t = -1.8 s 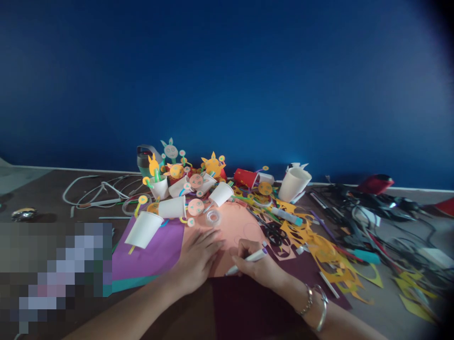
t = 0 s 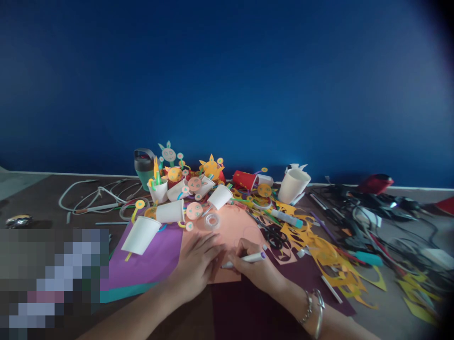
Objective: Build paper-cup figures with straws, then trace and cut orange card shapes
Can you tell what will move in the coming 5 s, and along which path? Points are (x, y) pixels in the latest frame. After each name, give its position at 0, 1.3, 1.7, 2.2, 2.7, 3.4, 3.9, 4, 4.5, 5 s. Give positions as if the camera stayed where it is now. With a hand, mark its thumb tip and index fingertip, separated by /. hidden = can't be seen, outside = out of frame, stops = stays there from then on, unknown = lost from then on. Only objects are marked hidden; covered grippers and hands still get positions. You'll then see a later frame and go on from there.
right hand: (229, 254)/(240, 261) (233, 253)/(244, 259) (235, 255)/(246, 261) (236, 262)/(246, 265) (239, 259)/(246, 264) (239, 261)/(247, 265) (236, 254)/(248, 260) (235, 251)/(248, 259) (235, 245)/(248, 255) (236, 247)/(248, 256)

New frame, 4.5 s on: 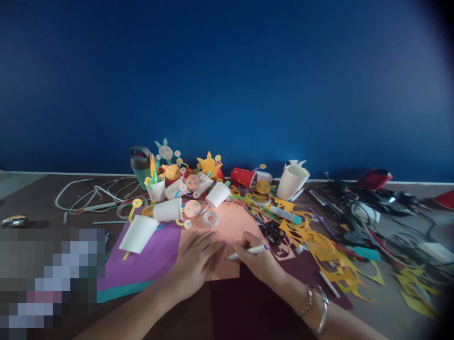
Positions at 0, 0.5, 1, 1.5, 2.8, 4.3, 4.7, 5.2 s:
right hand: (233, 242)/(246, 252) (234, 244)/(246, 253) (240, 247)/(250, 254) (243, 254)/(250, 256) (236, 249)/(247, 256) (228, 247)/(240, 254) (228, 249)/(238, 256) (229, 253)/(240, 259)

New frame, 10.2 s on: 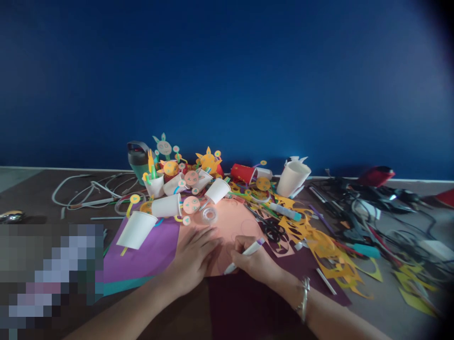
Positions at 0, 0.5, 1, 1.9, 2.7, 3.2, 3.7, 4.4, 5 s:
right hand: (233, 252)/(242, 256) (233, 253)/(243, 257) (231, 252)/(242, 257) (233, 243)/(246, 253) (236, 250)/(246, 256) (236, 252)/(245, 256) (238, 251)/(246, 256) (236, 241)/(245, 250) (235, 251)/(243, 256)

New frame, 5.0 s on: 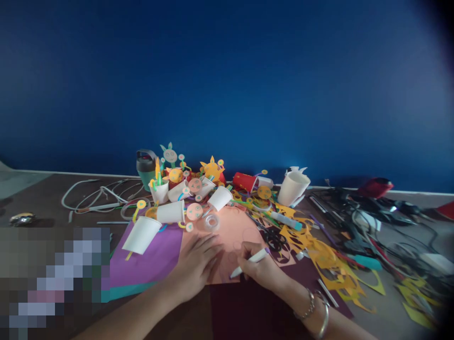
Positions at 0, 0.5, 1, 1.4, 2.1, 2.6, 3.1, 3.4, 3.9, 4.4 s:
white marker with purple end: (250, 263) (266, 240) (289, 221) (282, 220) (274, 225) (279, 219) (276, 217) (267, 224) (275, 211) (265, 220)
white paper-cup figure with green straws: (220, 197) (220, 197) (220, 197) (220, 197) (225, 185) (231, 190) (235, 201) stops
left hand: (213, 258)/(226, 249) (198, 232)/(203, 225) (216, 245)/(226, 237) (239, 217)/(246, 217) (222, 194)/(219, 180) (229, 201)/(230, 184) (231, 210)/(236, 192) (231, 209)/(233, 194) (220, 281)/(229, 257) (180, 222)/(194, 202)
right hand: (237, 259)/(245, 264) (254, 231)/(255, 236) (295, 212)/(285, 219) (286, 214)/(279, 216) (277, 215)/(274, 227) (282, 214)/(278, 215) (276, 221)/(269, 214) (265, 227)/(256, 216) (276, 213)/(271, 209) (266, 223)/(262, 220)

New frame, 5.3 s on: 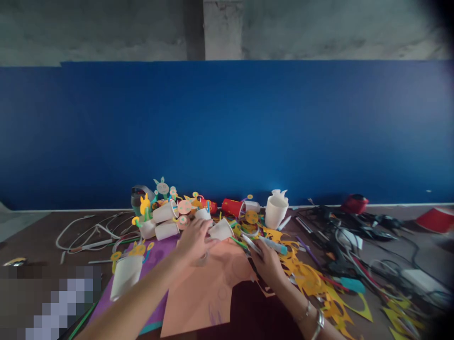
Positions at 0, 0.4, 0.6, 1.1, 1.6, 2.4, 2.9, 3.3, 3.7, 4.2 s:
white marker with purple end: (253, 246) (254, 243) (256, 241) (260, 235) (255, 236) (248, 243) (246, 246) (247, 237) hidden hidden
purple marker cap: hidden hidden hidden hidden (236, 222) (234, 229) (238, 237) (239, 229) hidden hidden
white paper-cup figure with green straws: (221, 230) (213, 211) (190, 196) (163, 253) stops
left hand: (213, 236)/(213, 219) (208, 219)/(206, 204) (187, 204)/(187, 192) (227, 219)/(227, 218) (235, 225)/(237, 223) (234, 224)/(233, 226) (240, 233)/(236, 234) (236, 243)/(233, 234) (216, 330)/(218, 308) (211, 327)/(215, 325)
right hand: (253, 248)/(249, 249) (253, 247)/(253, 250) (254, 245)/(254, 246) (259, 240)/(258, 237) (257, 243)/(255, 241) (252, 248)/(249, 247) (249, 245)/(246, 254) (251, 244)/(245, 240) (258, 248)/(252, 247) (254, 245)/(252, 247)

